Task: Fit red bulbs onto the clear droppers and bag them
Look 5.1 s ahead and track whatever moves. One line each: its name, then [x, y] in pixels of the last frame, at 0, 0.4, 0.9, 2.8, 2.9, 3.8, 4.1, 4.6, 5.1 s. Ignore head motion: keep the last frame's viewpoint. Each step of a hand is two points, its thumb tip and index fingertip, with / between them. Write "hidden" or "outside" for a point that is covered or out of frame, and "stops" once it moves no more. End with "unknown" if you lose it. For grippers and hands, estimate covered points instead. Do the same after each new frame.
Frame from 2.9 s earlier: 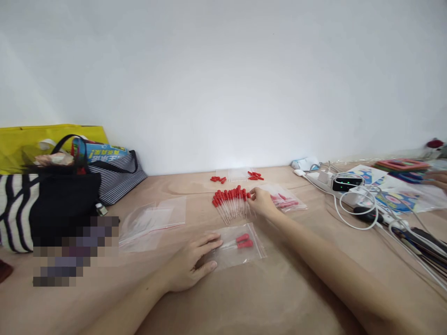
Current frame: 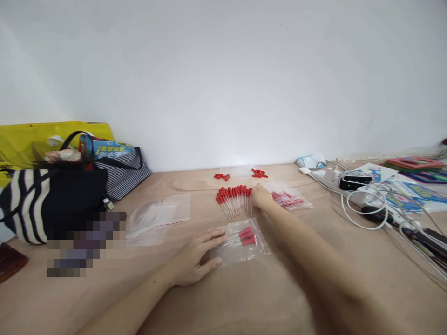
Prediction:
clear dropper with red bulb: [252, 200] [277, 202] [276, 212] hidden [237, 231] stops
clear dropper with red bulb: hidden [252, 200] [252, 200] [252, 200] [252, 200] [250, 199] [272, 202] [270, 225] [265, 233]
right hand: [254, 198]/[251, 192] [275, 199]/[280, 187] [276, 209]/[283, 201] unknown

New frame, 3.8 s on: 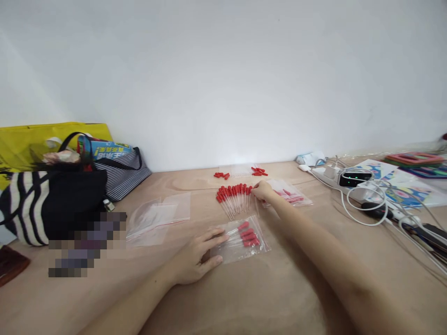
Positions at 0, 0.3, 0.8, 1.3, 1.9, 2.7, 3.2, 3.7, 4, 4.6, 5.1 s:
clear zip bag: [242, 239] [242, 239] [242, 239] [241, 239] [241, 240] [243, 240] [246, 246] [275, 193] stops
clear zip bag: [173, 208] [173, 208] [173, 208] [173, 208] [173, 208] [173, 208] [173, 208] [173, 208] [175, 207] [177, 209] [186, 217]
clear dropper with red bulb: [250, 197] [272, 200] [271, 223] [266, 231] [256, 234] hidden hidden hidden hidden hidden hidden
right hand: [253, 193]/[252, 192] [273, 185]/[274, 184] [275, 207]/[279, 207] [273, 215]/[277, 217] [266, 230]/[264, 229] [252, 236]/[259, 240] [256, 234]/[266, 236] [286, 188]/[294, 194] [276, 196]/[278, 195] [263, 202]/[258, 201] [250, 200]/[251, 193]

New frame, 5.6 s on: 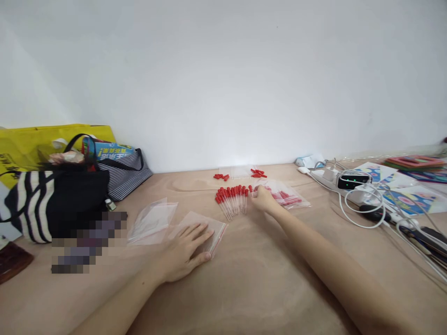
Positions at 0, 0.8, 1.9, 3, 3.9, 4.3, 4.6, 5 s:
clear zip bag: [203, 234] [216, 247] [220, 243] [229, 237] [232, 236] [235, 237] stops
clear dropper with red bulb: [249, 196] [245, 223] [254, 229] [240, 245] stops
left hand: [210, 256]/[213, 232] [227, 269]/[239, 246] [233, 259]/[236, 231] [228, 260]/[234, 235] [223, 258]/[230, 239] [224, 256]/[231, 241] [226, 255]/[232, 235] [221, 256]/[229, 239]
right hand: [250, 198]/[253, 191] [250, 223]/[247, 217] [260, 219]/[263, 217] [255, 246]/[257, 245] [250, 241]/[250, 239] [249, 238]/[254, 241] [251, 231]/[259, 234] [264, 235]/[262, 225]

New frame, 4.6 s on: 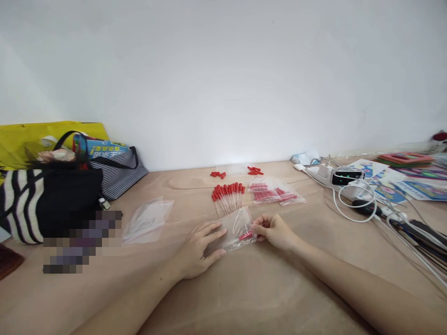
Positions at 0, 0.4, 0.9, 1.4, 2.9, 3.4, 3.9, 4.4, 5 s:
clear zip bag: [233, 231] [233, 234] [239, 238] [239, 239] [237, 235] stops
clear dropper with red bulb: [239, 240] [237, 243] [240, 248] stops
clear dropper with red bulb: [242, 196] [242, 196] [243, 196] [247, 196] [253, 229] [239, 237] stops
clear dropper with red bulb: hidden hidden hidden hidden [245, 195] [245, 195] [245, 195] [245, 198] [251, 212]
left hand: [223, 252]/[228, 232] [217, 253]/[226, 236] [218, 258]/[228, 241] [219, 258]/[227, 241] [219, 256]/[227, 235] [220, 256]/[227, 236] [219, 255]/[227, 240] stops
right hand: [247, 228]/[255, 231] [260, 231]/[258, 221] [244, 196]/[245, 195] [246, 194]/[248, 197] [261, 224]/[259, 213] [252, 232]/[253, 228] [252, 202]/[250, 202] [250, 206]/[249, 200] [259, 213]/[255, 208]

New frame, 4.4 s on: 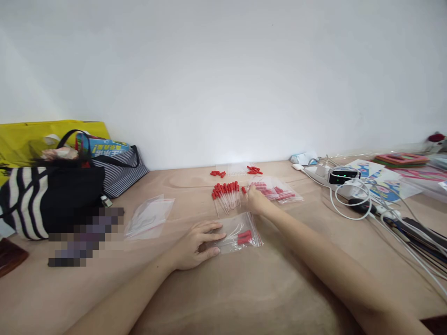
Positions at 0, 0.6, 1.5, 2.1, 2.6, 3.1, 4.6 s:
clear dropper with red bulb: [244, 195] [250, 209] [248, 225] [234, 231] stops
clear dropper with red bulb: hidden hidden [238, 194] [238, 194] [238, 195] [246, 196] [270, 212]
right hand: [249, 204]/[248, 198] [257, 211]/[254, 206] [255, 223]/[257, 219] [254, 219]/[249, 219] [240, 200]/[240, 191] [246, 197]/[249, 201] [275, 211]/[273, 215]

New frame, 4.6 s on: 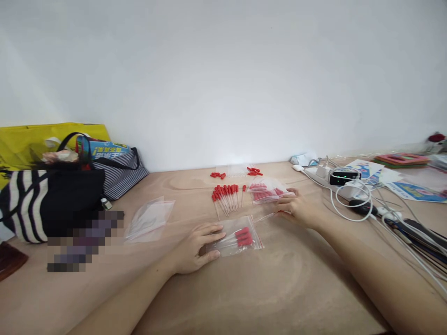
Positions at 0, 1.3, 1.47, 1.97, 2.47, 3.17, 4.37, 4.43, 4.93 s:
clear dropper with red bulb: [271, 214] [236, 227] [237, 227] [233, 231] [233, 230] [234, 230] hidden hidden hidden
clear dropper with red bulb: [243, 195] [243, 195] [243, 195] [243, 195] [253, 199] [269, 205] [234, 224] stops
right hand: [275, 213]/[274, 217] [248, 221]/[245, 222] [247, 223]/[243, 226] [251, 208]/[253, 212] unknown

